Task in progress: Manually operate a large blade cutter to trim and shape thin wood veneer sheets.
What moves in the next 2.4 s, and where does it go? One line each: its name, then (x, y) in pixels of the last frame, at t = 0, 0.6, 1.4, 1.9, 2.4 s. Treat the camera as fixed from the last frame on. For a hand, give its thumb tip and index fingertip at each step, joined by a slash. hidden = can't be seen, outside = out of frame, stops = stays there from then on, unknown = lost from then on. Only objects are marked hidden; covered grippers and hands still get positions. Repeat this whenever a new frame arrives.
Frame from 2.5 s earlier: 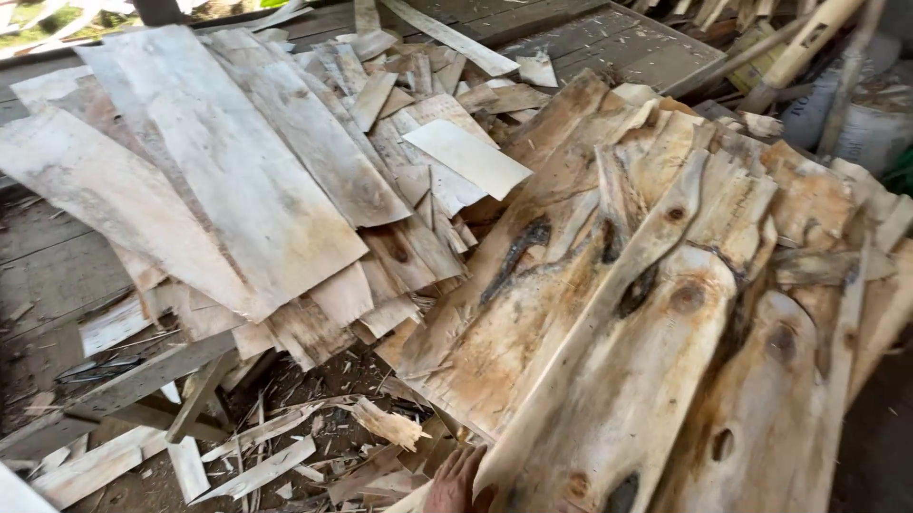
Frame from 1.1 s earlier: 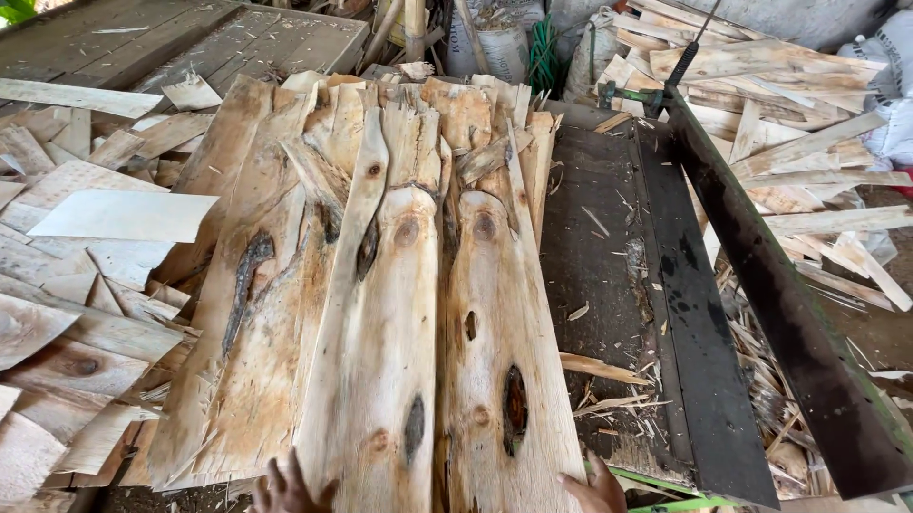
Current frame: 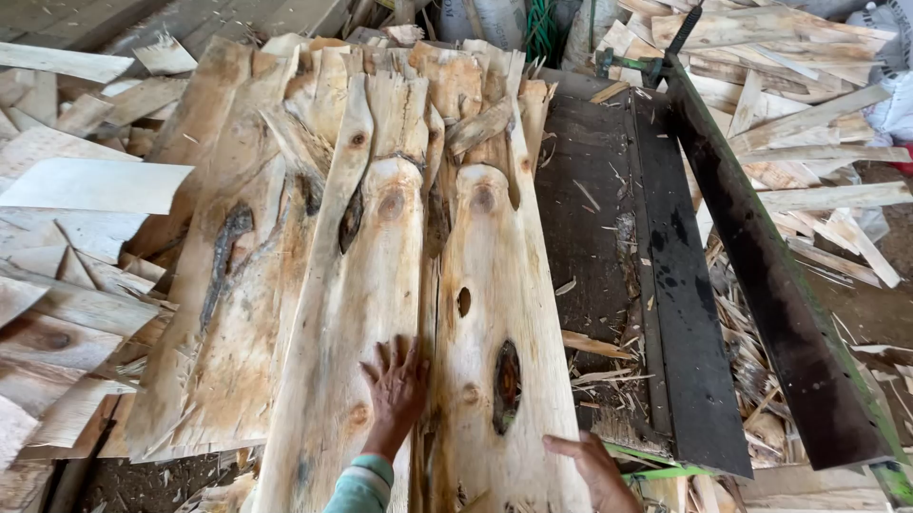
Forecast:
veneer sheet with oval knot holes: (499, 342) (571, 387) (725, 408) (721, 403) (718, 400)
green cutter blade arm with handle: (756, 271) (756, 271) (756, 271) (756, 271) (780, 305)
right hand: (543, 440)/(573, 437) outside/(606, 497) (627, 498)/(636, 464) outside outside

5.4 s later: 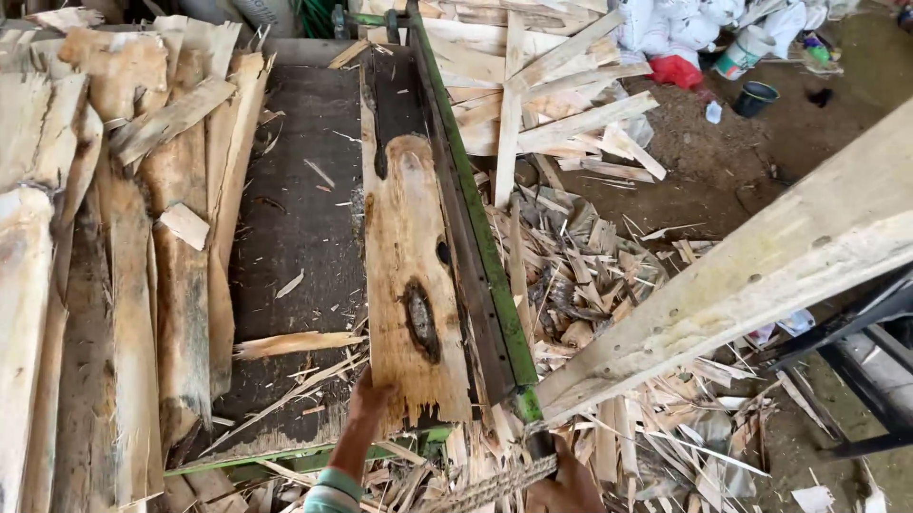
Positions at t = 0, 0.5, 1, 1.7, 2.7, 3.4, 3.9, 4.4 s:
veneer sheet with oval knot holes: (414, 278) (401, 307) (393, 327) (395, 386) (392, 359) (349, 340) (202, 410) (227, 364)
left hand: (396, 385)/(390, 364) (371, 398)/(369, 394) (354, 449)/(358, 442) outside (352, 501)/(369, 484) (346, 436)/(340, 418) (371, 403)/(375, 402) (359, 369)/(353, 363)
right hand: (530, 498)/(543, 458) (536, 481)/(547, 440) (543, 480)/(547, 449) (427, 488)/(430, 451) (528, 474)/(552, 459) outside/(473, 500) (588, 473)/(569, 442) (540, 484)/(540, 436)

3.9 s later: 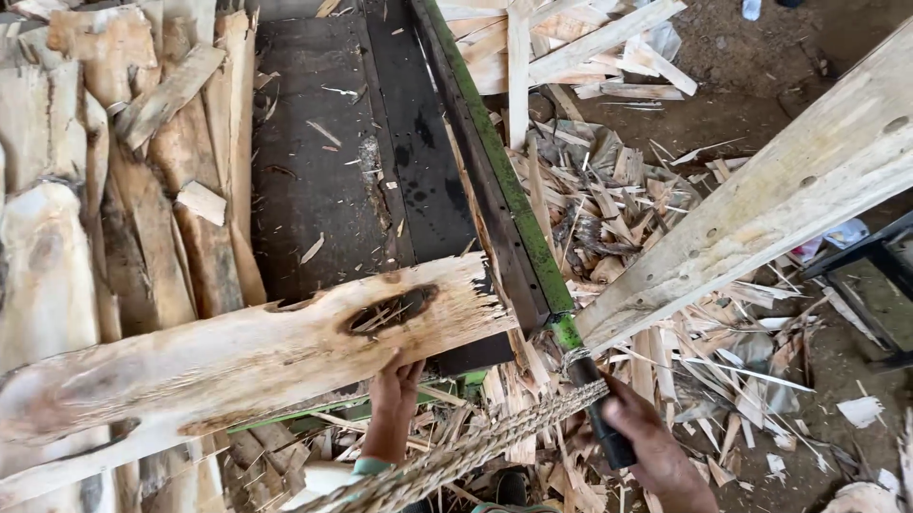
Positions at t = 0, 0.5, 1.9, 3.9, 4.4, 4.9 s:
veneer sheet with oval knot holes: (242, 363) (259, 322) (270, 300) (338, 293) hidden hidden
green cutter blade arm with handle: (506, 185) (494, 184) (489, 191) (483, 180) (487, 180) (479, 178)
left hand: (397, 349)/(401, 348) (383, 319)/(376, 314) (537, 344)/(536, 324) (283, 420)/(276, 402) unknown
right hand: (607, 392)/(588, 368) (563, 407)/(561, 365) (553, 392)/(562, 352) (550, 404)/(558, 380) (552, 406)/(562, 381) (552, 410)/(559, 372)

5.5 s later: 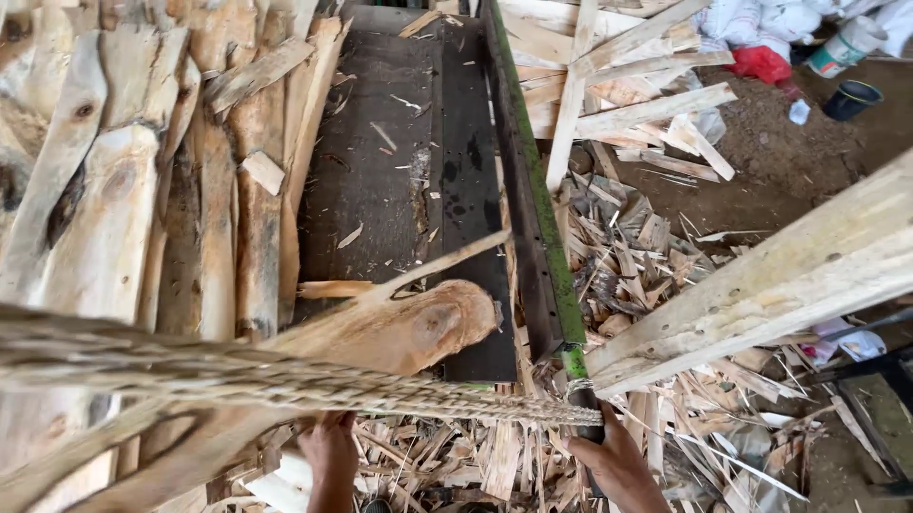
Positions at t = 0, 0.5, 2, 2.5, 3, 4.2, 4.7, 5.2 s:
veneer sheet with oval knot holes: (242, 399) (272, 305) (300, 294) (303, 300) (304, 304) (302, 294) (356, 271) (465, 281)
green cutter blade arm with handle: (531, 207) (530, 211) (551, 180) (537, 221) (541, 220) hidden (559, 222) (559, 222)
left hand: (336, 408)/(331, 404) (350, 330)/(338, 325) (372, 323)/(361, 323) (373, 330)/(358, 327) (377, 418)/(376, 404) (368, 324)/(358, 323) (363, 330)/(360, 315) (433, 349)/(400, 324)
right hand: (569, 439)/(580, 406) (572, 442)/(586, 390) (607, 416)/(620, 380) (569, 450)/(580, 422) (568, 442)/(583, 422) unknown

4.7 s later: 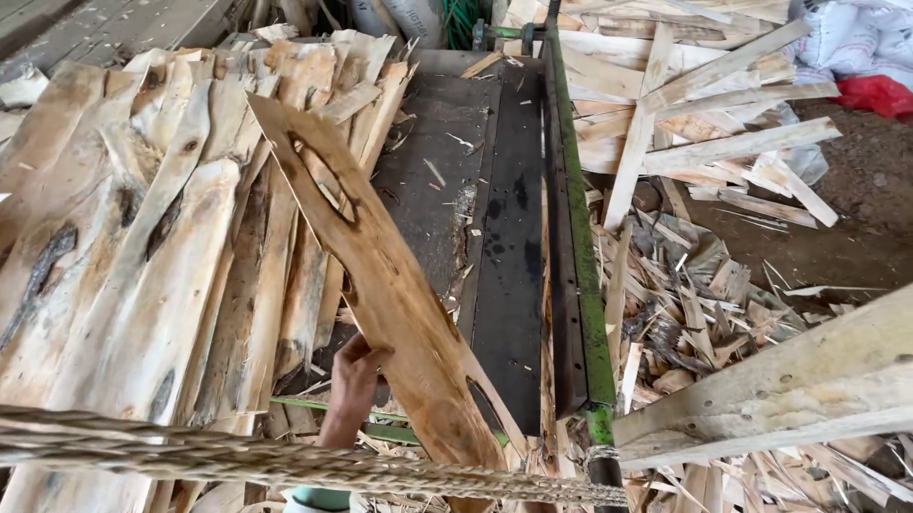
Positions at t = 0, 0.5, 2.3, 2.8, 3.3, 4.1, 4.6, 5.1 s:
veneer sheet with oval knot holes: (388, 292) (492, 307) (509, 257) (500, 258) (485, 306) (451, 318) (376, 339) (196, 392)
green cutter blade arm with handle: (575, 264) (575, 264) hidden hidden (572, 260) (572, 237) (603, 199) (603, 199)
left hand: (387, 350)/(387, 334) (454, 375)/(425, 346) (471, 338)/(469, 322) (463, 338)/(464, 324) (437, 407)/(435, 396) (437, 420)/(443, 413) (372, 507)/(383, 479) outside/(192, 502)

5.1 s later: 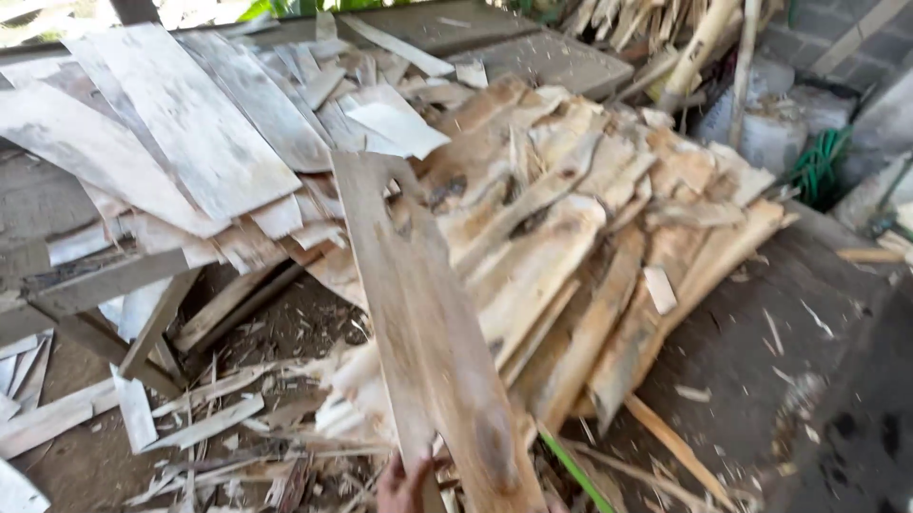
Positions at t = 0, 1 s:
veneer sheet with oval knot holes: (428, 335) (295, 131)
long pale veneer sheet with dark knots: (506, 285) (479, 293)
left hand: (424, 437)/(421, 427) (375, 357)/(368, 347)

